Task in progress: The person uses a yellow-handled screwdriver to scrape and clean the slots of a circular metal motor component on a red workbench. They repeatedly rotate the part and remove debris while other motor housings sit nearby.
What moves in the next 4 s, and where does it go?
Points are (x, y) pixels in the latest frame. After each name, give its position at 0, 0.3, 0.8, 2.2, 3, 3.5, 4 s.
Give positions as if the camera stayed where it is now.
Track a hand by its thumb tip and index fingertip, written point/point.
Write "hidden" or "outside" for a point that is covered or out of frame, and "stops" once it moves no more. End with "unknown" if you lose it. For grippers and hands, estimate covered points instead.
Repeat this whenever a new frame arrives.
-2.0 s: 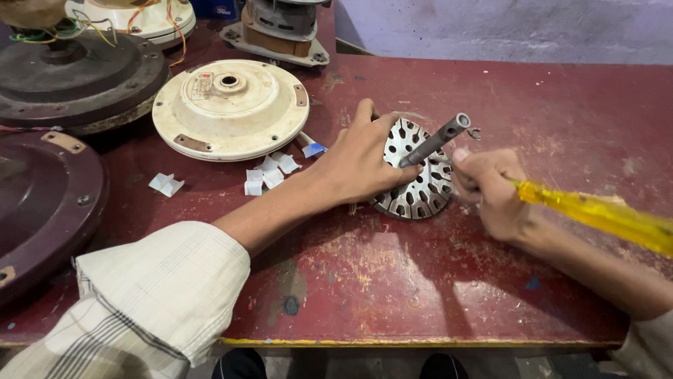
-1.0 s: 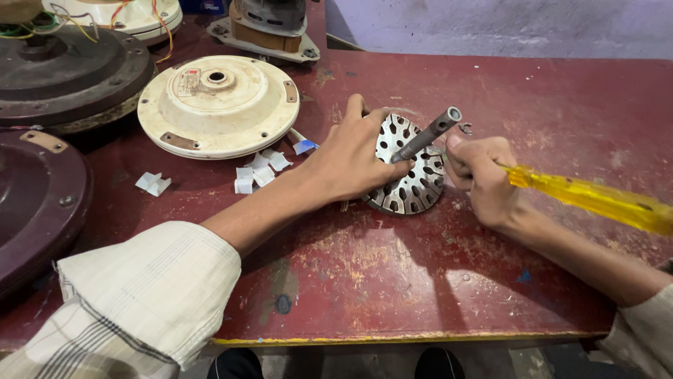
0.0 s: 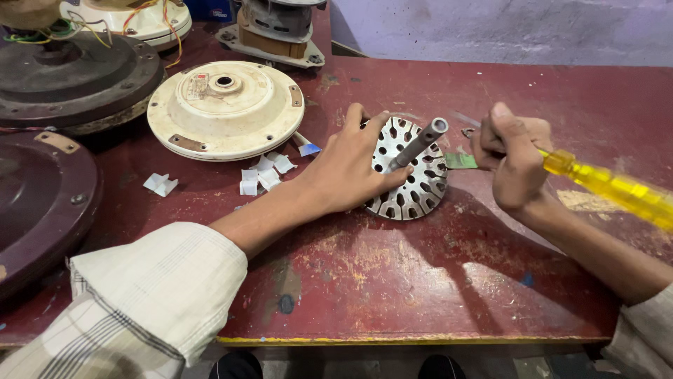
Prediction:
yellow-handled screwdriver: (568, 166) (527, 167) (532, 180) (560, 116) (552, 160) stops
left hand: (405, 177)/(380, 113) (406, 175)/(383, 113) (408, 173)/(375, 96) (368, 133)/(373, 109) (366, 136)/(373, 119) stops
right hand: (503, 113)/(499, 159) (501, 103)/(485, 141) (470, 120)/(475, 146) (556, 126)/(576, 126) (545, 125)/(538, 120) (451, 165)/(450, 147) (456, 162)/(457, 145)

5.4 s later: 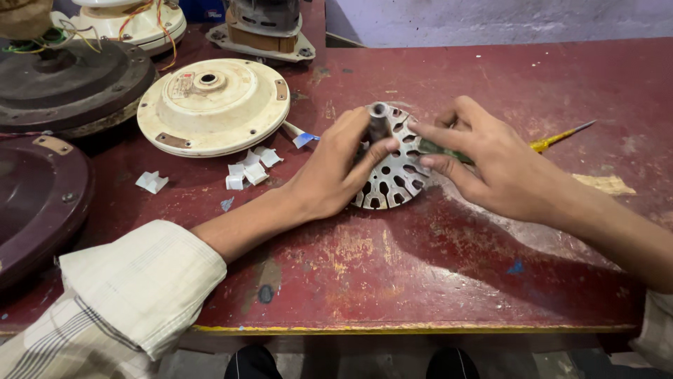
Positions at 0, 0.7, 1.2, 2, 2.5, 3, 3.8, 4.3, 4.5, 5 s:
green-backed sandpaper strip: (448, 154) (441, 163) (435, 169) (425, 169) (449, 166) (447, 184) (470, 156) (458, 175) (460, 190) (447, 196)
left hand: (396, 145)/(384, 135) (389, 150)/(380, 108) (398, 156)/(390, 117) (396, 162)/(387, 118) (395, 160)/(391, 120) (397, 161)/(395, 120) (396, 166)/(402, 125) (421, 158)/(387, 82) (407, 160)/(395, 101) (407, 162)/(399, 105)
right hand: (426, 164)/(415, 130) (437, 177)/(416, 161) (446, 192)/(421, 174) (439, 186)/(419, 173) (457, 181)/(434, 166) (453, 193)/(428, 175) (457, 169)/(448, 144) (440, 180)/(437, 158) (441, 187)/(434, 173) (440, 192)/(430, 185)

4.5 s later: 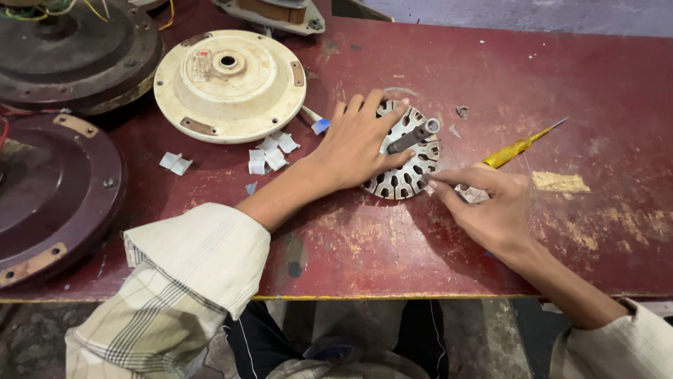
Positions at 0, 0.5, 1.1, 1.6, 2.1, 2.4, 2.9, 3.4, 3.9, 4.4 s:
green-backed sandpaper strip: (452, 188) (442, 194) (459, 192) (453, 195) (453, 198) (455, 197) (466, 182) (468, 177) (446, 182) (444, 187)
right hand: (437, 183)/(433, 172) (436, 189)/(429, 183) (446, 186)/(440, 180) (433, 192)/(429, 175) (437, 192)/(430, 180) (442, 190)/(436, 184) (474, 157)/(456, 153) (471, 160)/(453, 149) (439, 193)/(424, 178) (443, 195)/(419, 182)

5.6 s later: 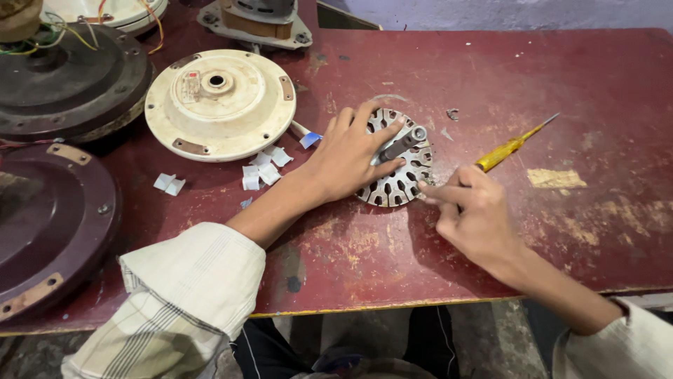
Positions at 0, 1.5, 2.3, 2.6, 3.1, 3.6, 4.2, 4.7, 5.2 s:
green-backed sandpaper strip: (442, 197) (438, 204) (440, 199) (440, 197) (442, 197) (419, 183) (428, 198) (412, 178) (423, 197)
right hand: (443, 200)/(417, 184) (439, 200)/(414, 187) (441, 200)/(416, 188) (444, 199)/(421, 185) (447, 195)/(422, 186) (424, 202)/(411, 180) (432, 210)/(416, 191) (426, 188)/(409, 173) (421, 191)/(404, 178)

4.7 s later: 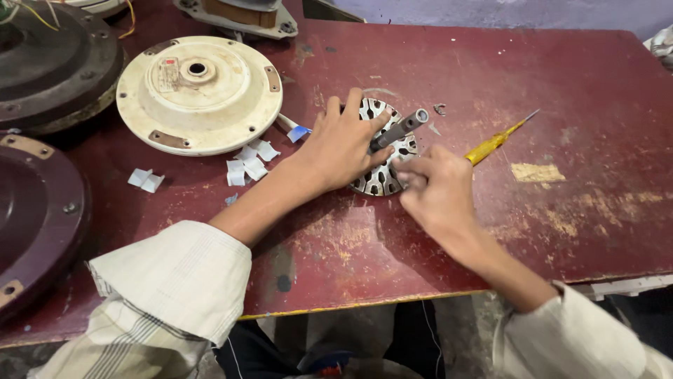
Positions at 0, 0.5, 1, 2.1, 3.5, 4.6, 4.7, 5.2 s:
green-backed sandpaper strip: (406, 176) (417, 194) (419, 200) (414, 178) (451, 126) (436, 169) (435, 173) (426, 188)
left hand: (389, 154)/(388, 116) (387, 154)/(387, 114) (388, 155)/(386, 118) (379, 154)/(380, 117) (376, 156)/(382, 111) (399, 145)/(377, 96) (401, 144)/(380, 94) (398, 151)/(385, 101)
right hand: (420, 186)/(403, 171) (415, 188)/(398, 175) (419, 192)/(399, 176) (422, 183)/(403, 172) (434, 125)/(430, 118) (439, 181)/(412, 165) (435, 182)/(409, 166) (428, 185)/(405, 175)

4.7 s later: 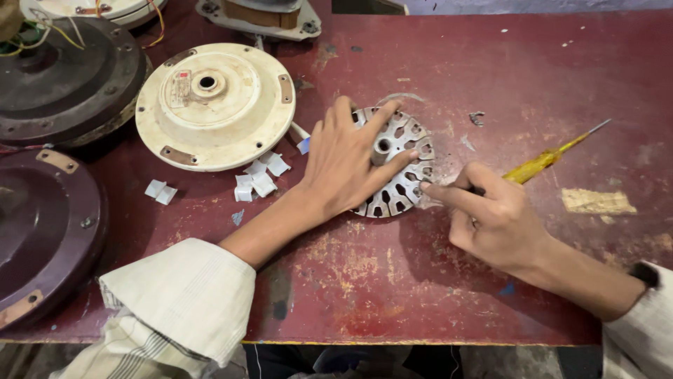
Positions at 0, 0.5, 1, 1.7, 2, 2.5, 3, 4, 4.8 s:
green-backed sandpaper strip: (455, 192) (445, 207) (447, 203) (450, 203) (443, 205) (436, 211) (436, 210) (502, 144) (448, 196)
left hand: (415, 158)/(394, 100) (414, 163)/(400, 106) (414, 159)/(401, 106) (405, 156)/(403, 103) (399, 164)/(402, 109) (398, 157)/(392, 100) (398, 150)/(392, 99) (407, 152)/(411, 106) (411, 162)/(390, 104)
right hand: (456, 201)/(424, 183) (448, 203)/(421, 192) (447, 202)/(420, 194) (445, 202)/(422, 193) (439, 192)/(411, 181) (431, 205)/(407, 188) (438, 208)/(414, 190) (483, 138)/(476, 132) (439, 194)/(425, 180)

